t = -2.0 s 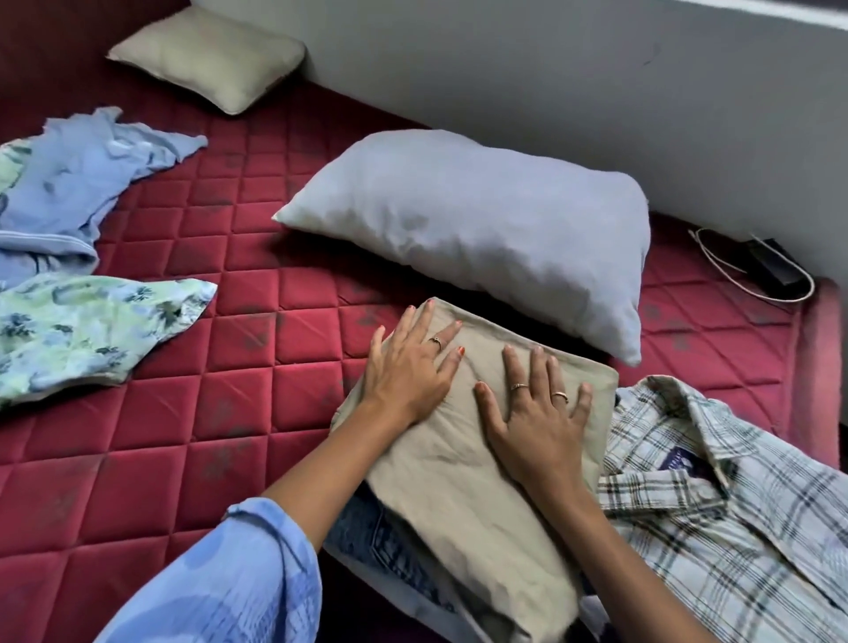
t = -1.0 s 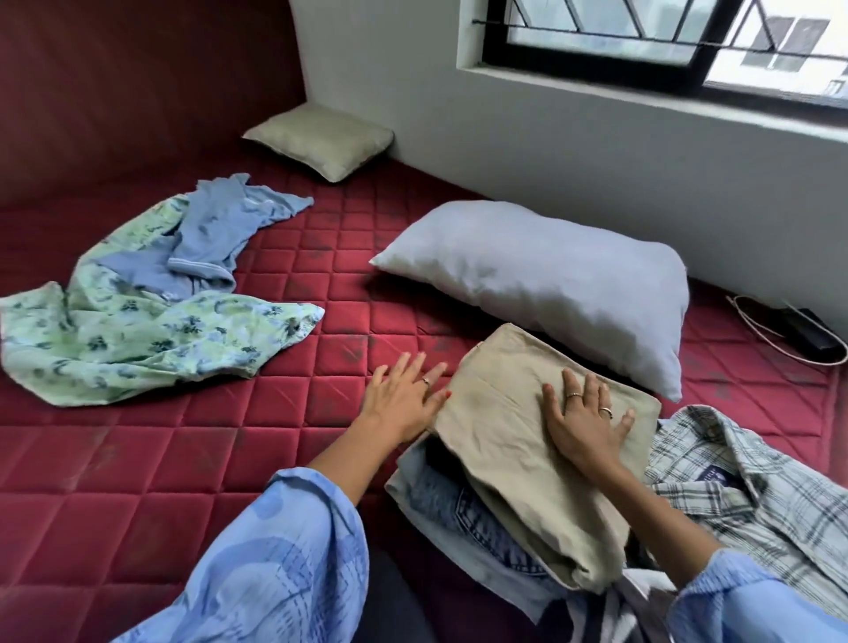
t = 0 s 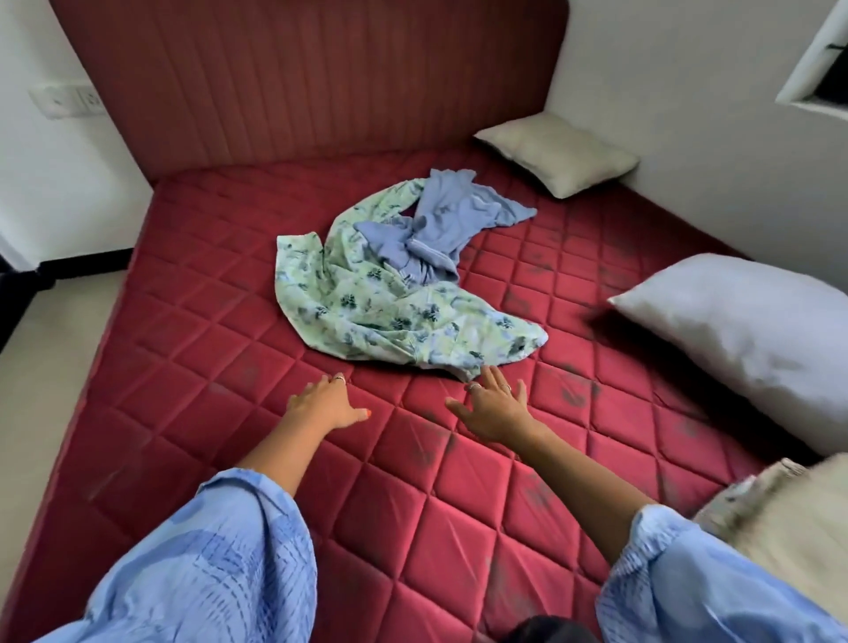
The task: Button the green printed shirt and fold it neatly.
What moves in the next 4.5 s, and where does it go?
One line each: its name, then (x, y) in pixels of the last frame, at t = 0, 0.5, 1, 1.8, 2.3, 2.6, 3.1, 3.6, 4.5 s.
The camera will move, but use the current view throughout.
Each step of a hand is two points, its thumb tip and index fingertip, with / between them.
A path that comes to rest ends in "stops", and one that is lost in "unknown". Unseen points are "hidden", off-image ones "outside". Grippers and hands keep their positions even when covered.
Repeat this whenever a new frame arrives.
green floral printed shirt: (378, 308) (378, 308) (398, 289) (468, 314) (671, 191) (801, 119) outside (585, 224) (127, 506)
left hand: (371, 411)/(336, 372) (373, 452)/(338, 411) (371, 422)/(338, 390) (394, 494)/(412, 456) (426, 490)/(446, 437) (432, 413)/(392, 360) (508, 417)/(475, 340) outside unknown
right hand: (447, 398)/(468, 380) (439, 369)/(444, 323) (463, 268)/(444, 265) outside unknown

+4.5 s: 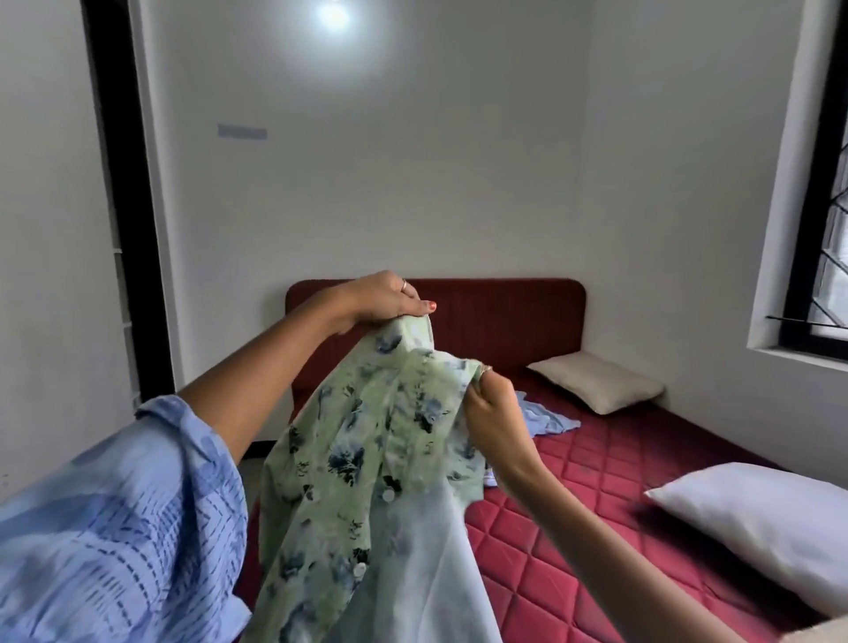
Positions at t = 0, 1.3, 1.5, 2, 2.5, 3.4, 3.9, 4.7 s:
green floral printed shirt: (378, 497) (387, 545) (396, 522) (424, 269) (459, 638) outside outside (465, 549)
left hand: (436, 306)/(425, 319) (392, 367)/(391, 387) (366, 378)/(361, 392) (342, 33)/(321, 51) outside outside outside (401, 458)/(410, 460)
right hand: (447, 378)/(445, 397) (440, 499)/(452, 522) (448, 457)/(460, 475) (507, 81)/(517, 95) outside outside outside (536, 454)/(526, 461)

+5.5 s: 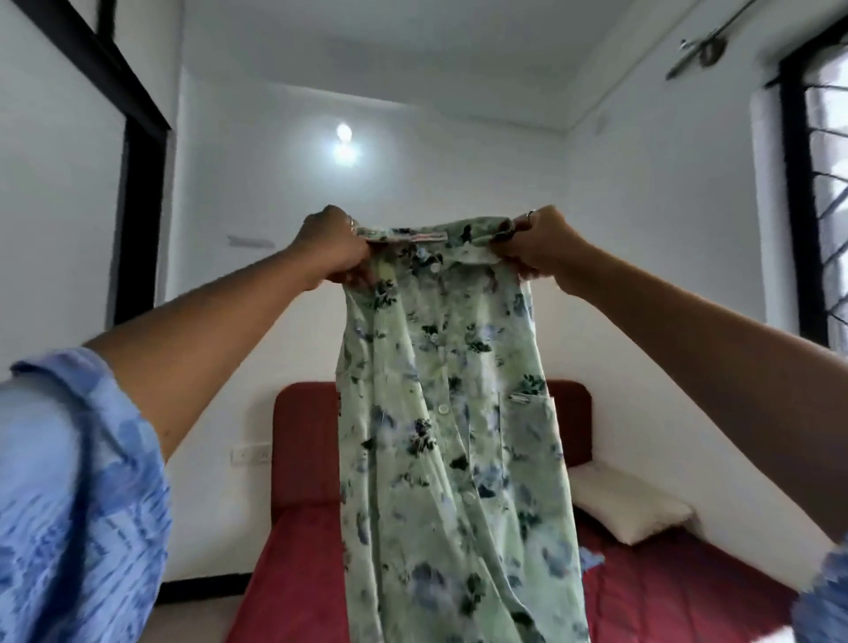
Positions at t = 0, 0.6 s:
green floral printed shirt: (453, 437) (451, 340)
left hand: (365, 257)/(363, 255) outside/(350, 31)
right hand: (500, 246)/(502, 248) (557, 13)/(548, 16)

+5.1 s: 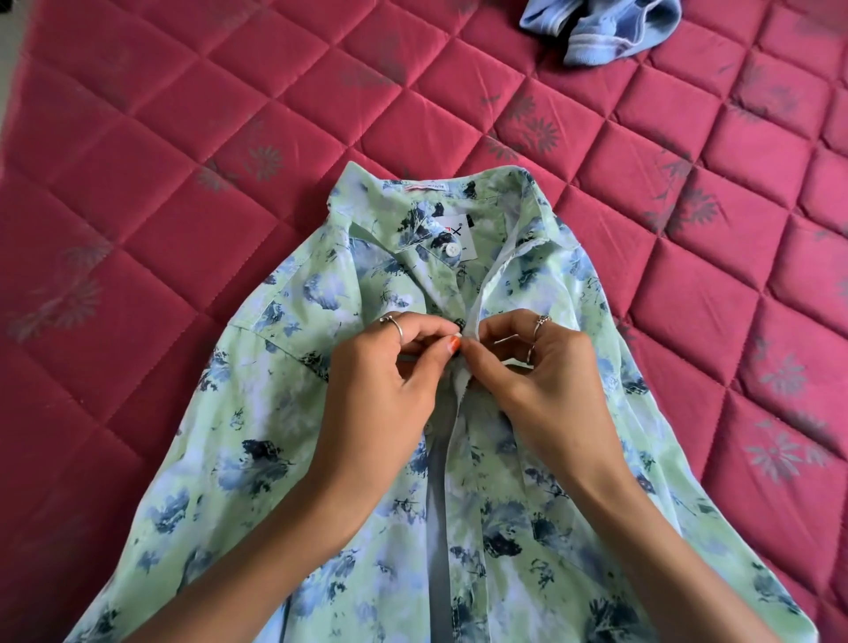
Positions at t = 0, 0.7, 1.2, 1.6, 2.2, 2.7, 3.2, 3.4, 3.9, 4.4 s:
green floral printed shirt: (444, 444) (439, 442) (441, 439) (439, 435) (431, 423) (434, 423) (433, 435) (434, 439) (427, 509) (429, 547)
left hand: (448, 337)/(461, 329) (436, 334)/(443, 329) (437, 336)/(446, 332) (450, 337)/(447, 342) (437, 329)/(433, 337) (435, 326)/(425, 321) (424, 329)/(416, 330) (431, 326)/(420, 329) (427, 408)/(436, 391) (409, 431)/(420, 393)
right hand: (459, 340)/(467, 346) (447, 335)/(451, 350) (448, 338)/(445, 342) (448, 357)/(442, 348) (440, 332)/(442, 341) (435, 345)/(439, 338) (444, 338)/(439, 346) (447, 332)/(446, 339) (436, 454)/(459, 422) (458, 471)/(459, 458)

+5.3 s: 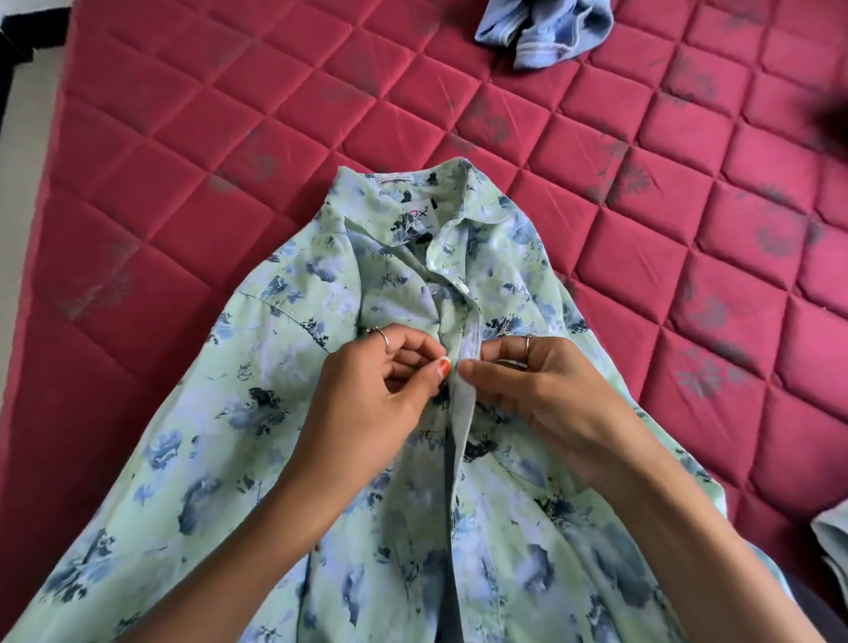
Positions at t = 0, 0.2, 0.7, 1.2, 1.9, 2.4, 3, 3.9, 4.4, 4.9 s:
green floral printed shirt: (435, 444) (430, 436) (414, 425) (415, 423) (414, 415) (414, 412) (405, 411) (402, 408) (407, 410) (412, 418)
left hand: (443, 366)/(447, 358) (446, 366)/(455, 354) (430, 369)/(436, 357) (421, 367)/(432, 356) (415, 366)/(423, 355) (418, 370)/(426, 356) (422, 357)/(420, 359) (408, 355)/(383, 349) (411, 355)/(397, 346) (420, 356)/(419, 376)
right hand: (459, 376)/(466, 374) (458, 364)/(477, 369) (452, 358)/(473, 372) (426, 371)/(447, 391) (431, 354)/(426, 383) (427, 375)/(426, 376) (412, 376)/(416, 380) (409, 374)/(414, 371) (411, 371)/(417, 375) (421, 371)/(419, 368)

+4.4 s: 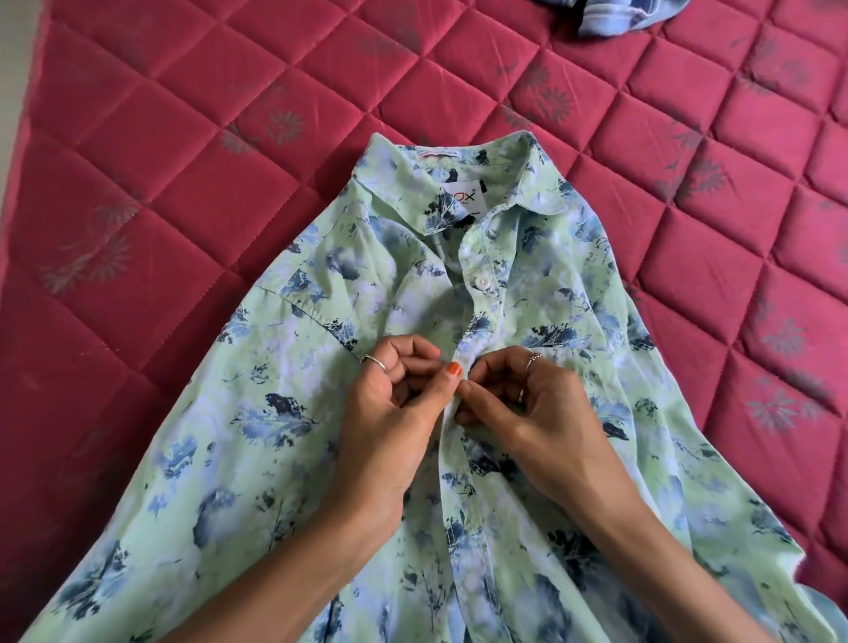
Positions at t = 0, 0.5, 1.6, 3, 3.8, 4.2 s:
left hand: (457, 366)/(443, 355) (468, 367)/(463, 390) (449, 352)/(458, 380) (467, 351)/(465, 368) (463, 357)/(460, 362) (471, 366)/(471, 366)
right hand: (455, 384)/(463, 390) (468, 386)/(465, 381) (461, 383)/(466, 384) (469, 391)/(455, 379) (470, 370)/(483, 373) (478, 373)/(482, 380)

